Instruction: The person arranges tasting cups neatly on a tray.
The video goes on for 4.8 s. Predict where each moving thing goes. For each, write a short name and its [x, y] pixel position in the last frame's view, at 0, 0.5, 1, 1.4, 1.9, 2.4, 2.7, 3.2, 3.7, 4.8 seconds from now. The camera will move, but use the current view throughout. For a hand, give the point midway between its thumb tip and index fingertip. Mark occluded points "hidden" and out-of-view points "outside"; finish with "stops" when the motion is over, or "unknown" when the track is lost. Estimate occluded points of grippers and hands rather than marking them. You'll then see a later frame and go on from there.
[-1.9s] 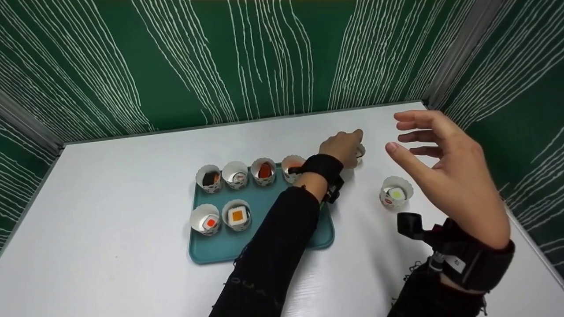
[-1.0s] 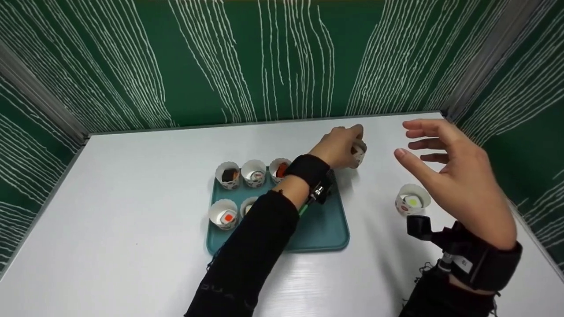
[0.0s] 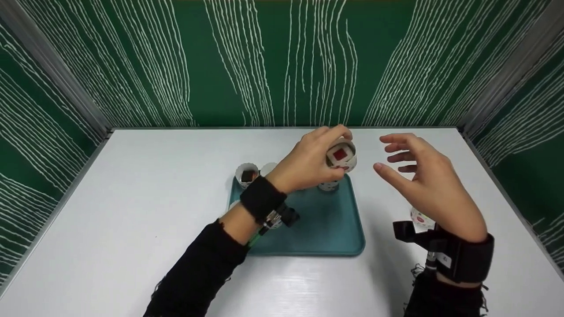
paper cup with dark-red-centered sushi: [341, 156] [313, 167] [299, 176] [299, 177] [302, 177] [306, 177] [311, 177] [313, 179] [314, 182] [309, 190]
left hand: [359, 154] [334, 165] [319, 172] [313, 173] [311, 176] [310, 178] [314, 178] [318, 178] [318, 181] [290, 167]
right hand: [388, 152] [350, 161] [325, 174] [324, 176] [323, 178] [322, 178] [322, 178] [321, 180] [321, 183] [317, 189]

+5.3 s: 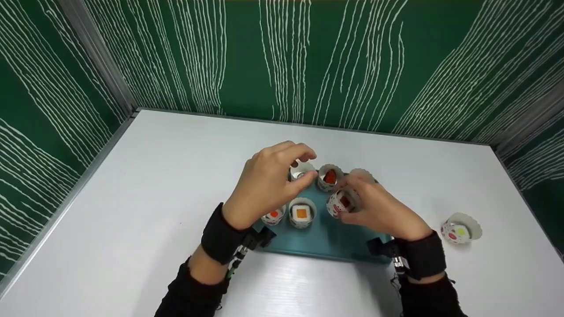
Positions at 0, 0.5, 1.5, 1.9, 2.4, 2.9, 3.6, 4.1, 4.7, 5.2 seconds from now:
paper cup with dark-red-centered sushi: [343, 204] [334, 211] stops
left hand: [325, 166] [325, 166] [327, 168] [328, 169] [327, 169] [329, 170] [333, 173] [353, 191] [357, 198] [357, 198]
right hand: [347, 201] [339, 209] [334, 210] [334, 209] [342, 204] [378, 201] [434, 211] [453, 219] [466, 220] [461, 219]

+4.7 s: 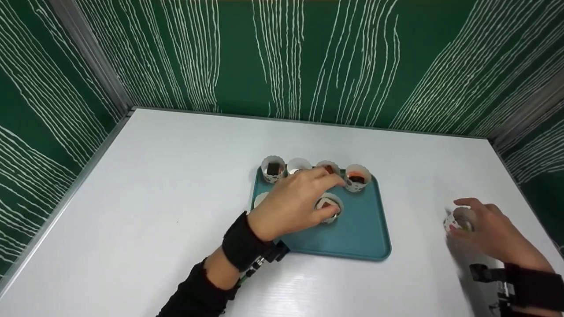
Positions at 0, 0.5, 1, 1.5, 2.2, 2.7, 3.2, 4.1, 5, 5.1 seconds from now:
paper cup with green-centered sushi: [460, 221] [456, 220] [441, 215] [422, 208] [380, 199] [361, 202] [352, 205] [350, 201] [354, 195] [353, 193]
left hand: [352, 194] [352, 194] [354, 195] [355, 196] [359, 198] [359, 198] [363, 205] [364, 197] [370, 193] [371, 193]
right hand: [463, 214] [458, 213] [443, 207] [424, 200] [385, 192] [367, 197] [360, 196] [364, 195] [380, 192] [382, 192]

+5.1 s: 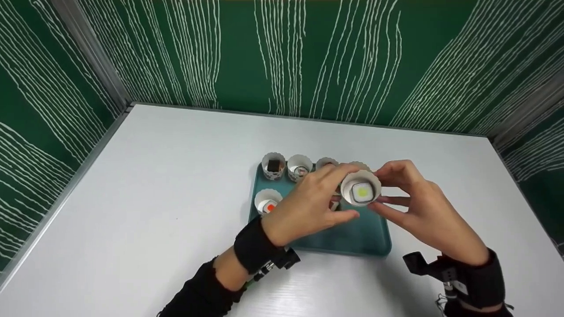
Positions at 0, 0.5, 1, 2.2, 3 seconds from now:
paper cup with green-centered sushi: [360, 189] [349, 191] [350, 199] [368, 200] [370, 211]
left hand: [373, 191] [374, 192] [371, 197] [387, 200] [388, 214]
right hand: [384, 190] [376, 195] [386, 200] [441, 196] [433, 196]

